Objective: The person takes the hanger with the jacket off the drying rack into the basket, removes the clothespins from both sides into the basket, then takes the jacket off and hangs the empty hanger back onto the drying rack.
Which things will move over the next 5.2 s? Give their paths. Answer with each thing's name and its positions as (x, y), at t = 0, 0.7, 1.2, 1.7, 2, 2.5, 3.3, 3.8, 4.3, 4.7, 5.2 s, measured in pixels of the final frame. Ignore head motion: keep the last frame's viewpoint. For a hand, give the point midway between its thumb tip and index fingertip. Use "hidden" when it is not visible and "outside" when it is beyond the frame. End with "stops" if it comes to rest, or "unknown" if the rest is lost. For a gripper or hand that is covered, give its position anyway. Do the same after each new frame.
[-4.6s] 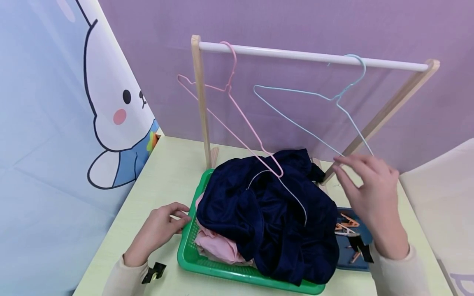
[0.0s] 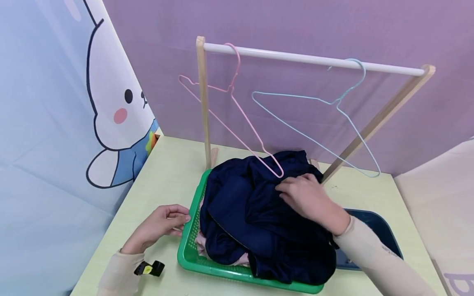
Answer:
right hand: (277, 192) (302, 166) (299, 165) (297, 174) (284, 193) (259, 229) (258, 222) (302, 201) (320, 213) (319, 214) (296, 200)

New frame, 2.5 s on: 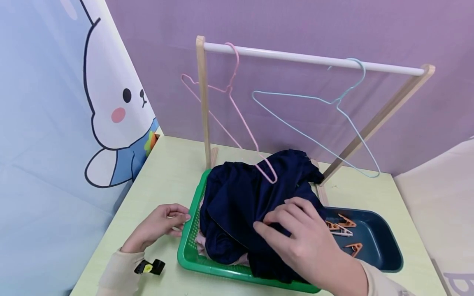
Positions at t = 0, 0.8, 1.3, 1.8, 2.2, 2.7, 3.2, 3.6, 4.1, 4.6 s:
right hand: (258, 228) (257, 221) (301, 200) (320, 213) (318, 214) (295, 200) (254, 199) (235, 203) (252, 200) unknown

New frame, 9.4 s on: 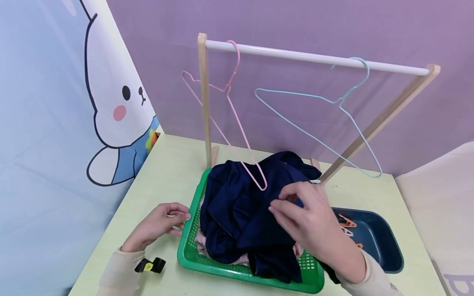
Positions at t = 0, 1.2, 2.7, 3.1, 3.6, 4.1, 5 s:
right hand: (270, 208) (269, 209) (269, 200) (247, 222) (233, 241) (251, 223) unknown

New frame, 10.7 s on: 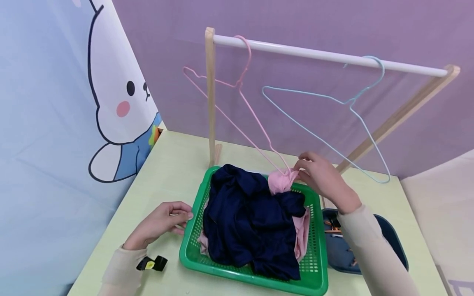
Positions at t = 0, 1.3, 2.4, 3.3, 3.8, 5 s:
navy blue jacket: (252, 223) (242, 226) (244, 231) (241, 227) (239, 224) (245, 228)
pink garment: (298, 210) (281, 209) (290, 207) (290, 209) (290, 209) (283, 193)
right hand: (294, 173) (251, 234) (234, 225) (255, 257) (243, 233) (231, 224)

